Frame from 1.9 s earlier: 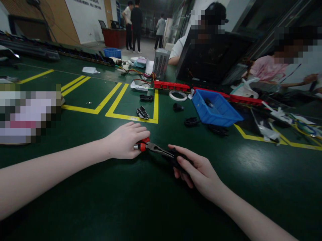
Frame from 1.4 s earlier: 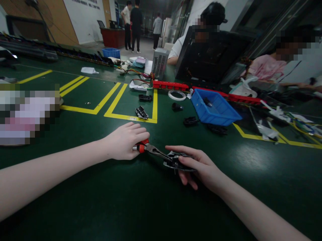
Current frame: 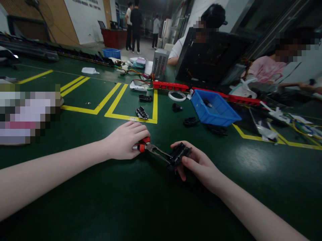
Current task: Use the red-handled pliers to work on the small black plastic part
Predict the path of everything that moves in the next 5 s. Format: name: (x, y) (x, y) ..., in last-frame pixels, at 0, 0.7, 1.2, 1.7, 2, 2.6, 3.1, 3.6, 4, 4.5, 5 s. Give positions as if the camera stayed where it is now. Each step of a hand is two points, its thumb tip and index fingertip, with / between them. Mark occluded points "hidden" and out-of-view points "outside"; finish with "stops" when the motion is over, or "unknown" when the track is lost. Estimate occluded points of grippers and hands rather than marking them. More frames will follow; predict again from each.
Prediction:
small black plastic part: (179, 156) (178, 160) (166, 144) (164, 139) (170, 142) (175, 139) (170, 144) (169, 146) stops
right hand: (178, 156)/(171, 147) (174, 154)/(168, 140) (159, 137)/(158, 133) (157, 132)/(154, 132) (159, 127)/(165, 133) (166, 123)/(165, 129) (164, 123)/(160, 135) (163, 123)/(161, 138) (159, 126)/(161, 140) (160, 124)/(161, 141) (161, 123)/(160, 140)

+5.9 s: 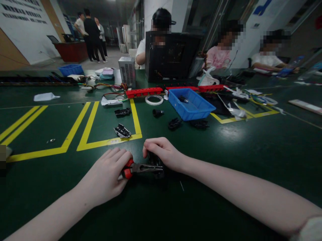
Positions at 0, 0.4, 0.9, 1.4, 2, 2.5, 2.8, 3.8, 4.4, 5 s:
red-handled needle-nose pliers: (134, 168) (134, 168) (134, 167) (136, 168) (135, 169) (135, 175) stops
left hand: (124, 171)/(130, 165) (123, 170)/(130, 164) (121, 169)/(130, 161) (120, 170)/(132, 160) (122, 174)/(132, 166) (122, 178)/(131, 172) (125, 175)/(134, 165) (124, 174)/(132, 167) stops
right hand: (144, 143)/(146, 158) (143, 144)/(145, 158) (141, 145)/(144, 156) (141, 146)/(145, 158) (146, 145)/(150, 159) (145, 148)/(148, 163) (143, 149)/(147, 163) stops

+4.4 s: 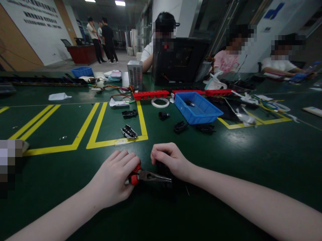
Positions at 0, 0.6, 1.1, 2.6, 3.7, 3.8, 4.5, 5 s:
red-handled needle-nose pliers: (141, 175) (141, 174) (140, 174) (134, 154) stops
small black plastic part: (165, 175) (164, 175) (163, 175) (154, 152) (161, 152) (161, 152) (163, 153) (161, 151)
left hand: (130, 176)/(138, 170) (130, 175)/(138, 168) (129, 175)/(137, 171) (126, 158)/(129, 154) (124, 157)/(127, 155) (125, 157)/(128, 155) stops
right hand: (150, 152)/(155, 165) (150, 151)/(156, 165) (151, 152)/(156, 166) (162, 145)/(154, 141) (148, 158)/(148, 143) (148, 157)/(149, 143) (149, 157)/(151, 146) (147, 159)/(149, 146)

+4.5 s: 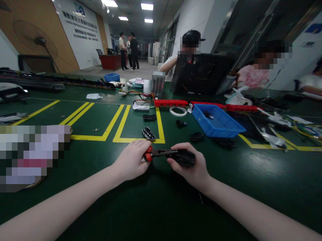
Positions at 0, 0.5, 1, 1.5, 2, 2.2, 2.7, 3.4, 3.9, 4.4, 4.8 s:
small black plastic part: (183, 158) (181, 155) (181, 157) (180, 158) (178, 152) (180, 155) (177, 159) (173, 164) (173, 165) (174, 164) (166, 162)
right hand: (168, 159)/(172, 150) (167, 160)/(170, 150) (167, 160)/(169, 148) (166, 160)/(170, 149) (168, 156)/(164, 148) (167, 157)/(167, 148) (191, 153)/(166, 144) (176, 146)/(161, 143) (173, 140)/(158, 149) (172, 144)/(162, 151) (168, 164)/(162, 148)

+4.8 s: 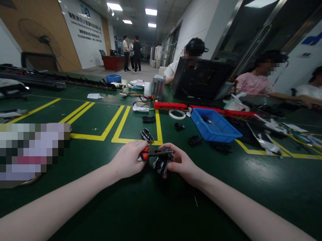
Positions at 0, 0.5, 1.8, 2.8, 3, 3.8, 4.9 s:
small black plastic part: (163, 163) (163, 163) (160, 159) (162, 160) (163, 159) (164, 160) (169, 167)
right hand: (165, 165)/(159, 149) (160, 167)/(156, 147) (159, 167)/(160, 151) (157, 170)/(162, 153) (157, 170)/(162, 153) (157, 169)/(162, 153) (169, 169)/(157, 147)

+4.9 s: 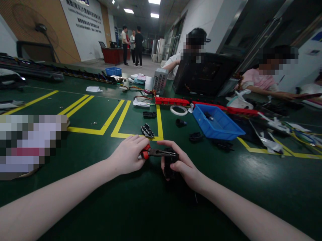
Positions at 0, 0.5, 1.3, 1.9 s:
red-handled needle-nose pliers: (151, 152) (150, 152) (151, 151) (148, 143)
small black plastic part: (171, 164) (166, 166) (160, 173) (161, 185)
left hand: (141, 154)/(147, 151) (141, 153)/(146, 151) (142, 153)/(147, 150) (154, 151)/(158, 146)
right hand: (170, 166)/(158, 143) (163, 166)/(156, 151) (154, 166)/(159, 167) (156, 168)/(154, 153)

